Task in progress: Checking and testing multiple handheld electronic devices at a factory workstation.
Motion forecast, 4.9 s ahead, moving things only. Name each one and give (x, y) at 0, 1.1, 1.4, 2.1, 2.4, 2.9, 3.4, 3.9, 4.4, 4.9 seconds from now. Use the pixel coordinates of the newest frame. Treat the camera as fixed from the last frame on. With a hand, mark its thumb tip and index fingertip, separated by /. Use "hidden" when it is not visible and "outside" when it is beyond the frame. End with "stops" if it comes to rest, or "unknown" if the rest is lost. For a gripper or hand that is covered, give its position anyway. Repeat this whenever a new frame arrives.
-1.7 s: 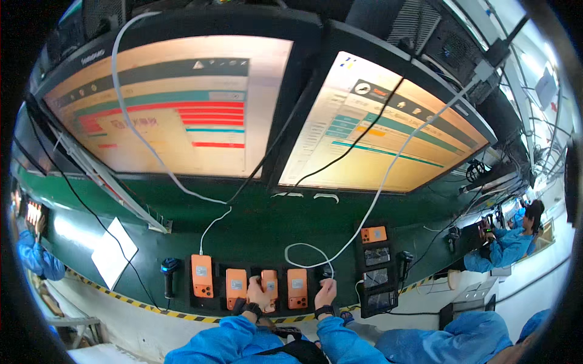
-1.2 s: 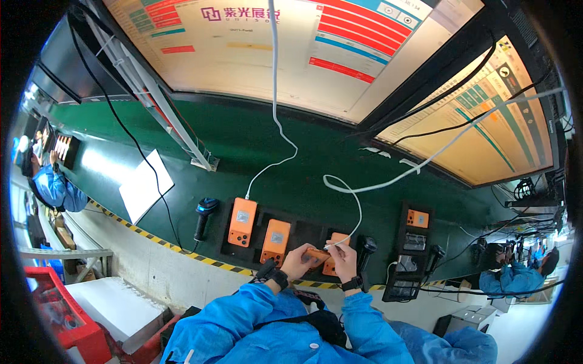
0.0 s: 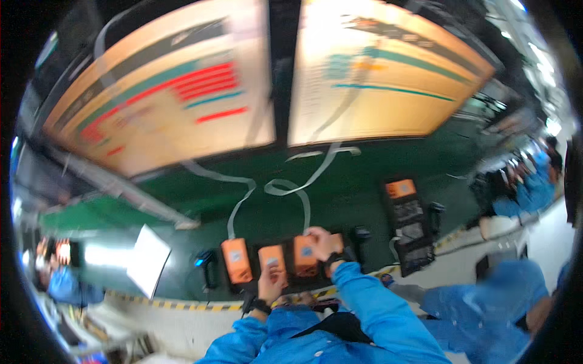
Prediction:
orange smartphone: (237, 260) (248, 266) (242, 257) (235, 258) (235, 258) (235, 258) (235, 256) (238, 267) (222, 276) (227, 275)
white USB cable: (196, 169) (229, 140) (236, 120) (245, 131) (245, 140) (246, 138) (247, 138) (229, 129) (234, 135) (214, 139)
white USB cable: (321, 170) (337, 167) stops
black and blue barcode scanner: (205, 268) (205, 268) (205, 268) (215, 267) (233, 273) (219, 271) (206, 270) stops
left hand: (282, 276)/(277, 266) (253, 271)/(250, 263) (244, 257)/(238, 251) (225, 272)/(221, 272) (244, 276)/(240, 277) (233, 276)/(228, 277) (254, 267)/(233, 255) (251, 279)/(240, 260) (223, 282)/(237, 268) (224, 282)/(243, 268)
right hand: (307, 238)/(307, 232) (257, 240)/(256, 249) (273, 235)/(270, 242) (292, 264)/(290, 271) (294, 266)/(291, 272) (296, 265)/(291, 273) (296, 265)/(292, 271) (289, 257)/(286, 261) (292, 260)/(289, 265) (283, 258)/(279, 263)

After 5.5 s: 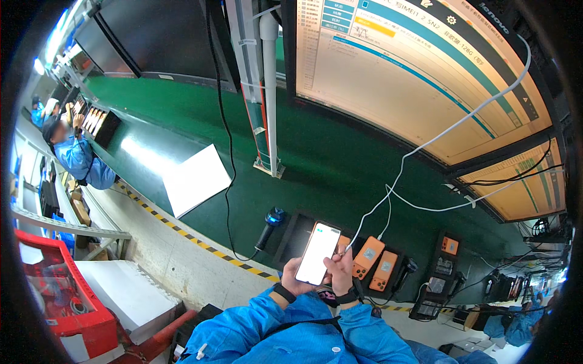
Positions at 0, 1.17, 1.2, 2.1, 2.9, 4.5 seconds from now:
left hand: (300, 258)/(324, 254) (296, 265)/(315, 260) (296, 265)/(315, 260) (301, 275)/(320, 262) (296, 271)/(317, 261) (308, 275)/(322, 258)

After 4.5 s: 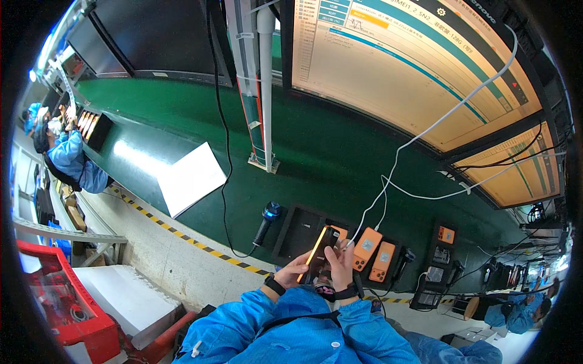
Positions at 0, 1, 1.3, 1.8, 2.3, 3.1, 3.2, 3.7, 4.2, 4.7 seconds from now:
orange smartphone: (318, 255) (314, 258) (312, 260) (307, 263) (309, 264) (309, 265) (309, 266) (305, 237) (306, 222) (306, 226)
white USB cable: (426, 131) (419, 125) (429, 133) (450, 150) (435, 149) (432, 140) (435, 143) (443, 154) (441, 117) (441, 117)
left hand: (308, 268)/(321, 250) (316, 273)/(308, 247) (313, 273)/(305, 247) (310, 263)/(312, 254) (312, 278)/(305, 251) (308, 276)/(303, 251) (310, 278)/(303, 252) (315, 246)/(296, 227) (313, 235)/(307, 219) (304, 276)/(303, 248)
right hand: (327, 250)/(338, 246) (350, 248)/(341, 247) (338, 252)/(336, 247) (339, 252)/(337, 249) (334, 254)/(331, 252) (327, 260)/(327, 258) (327, 260)/(326, 258) (333, 260)/(335, 255) (315, 278)/(324, 266) (315, 280)/(322, 267)

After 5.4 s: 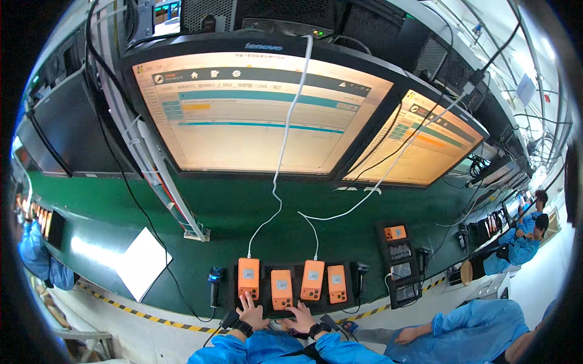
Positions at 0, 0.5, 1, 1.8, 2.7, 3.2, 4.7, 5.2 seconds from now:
left hand: (269, 323)/(258, 311) (269, 323)/(259, 311) (267, 323)/(258, 311) (268, 323)/(259, 310) (257, 306)/(254, 298) (264, 317)/(261, 300) (267, 304)/(263, 298) (294, 305)/(290, 301)
right hand: (283, 321)/(286, 307) (284, 322)/(286, 308) (284, 322)/(287, 308) (285, 323)/(286, 308) (290, 306)/(294, 297) (288, 318)/(292, 302) (320, 292)/(331, 280) (317, 283)/(322, 274)

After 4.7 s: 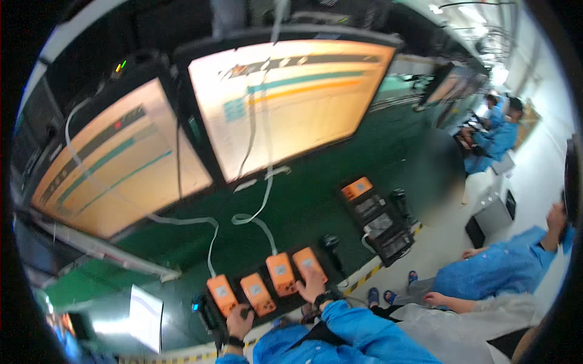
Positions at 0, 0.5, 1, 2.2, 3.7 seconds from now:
white USB cable: (271, 177) (271, 177) (271, 177) (289, 173) (237, 211)
black barcode scanner: (332, 252) (332, 252) (332, 252) (332, 252) (278, 286)
left hand: (252, 313)/(247, 308) (275, 305)/(271, 302) (275, 306)/(274, 304) (287, 289)/(285, 281) (263, 302)/(254, 292)
right hand: (298, 282)/(304, 266) (292, 273)/(294, 262) (293, 269)/(294, 260) (295, 254)/(290, 259) (279, 292)/(276, 283)

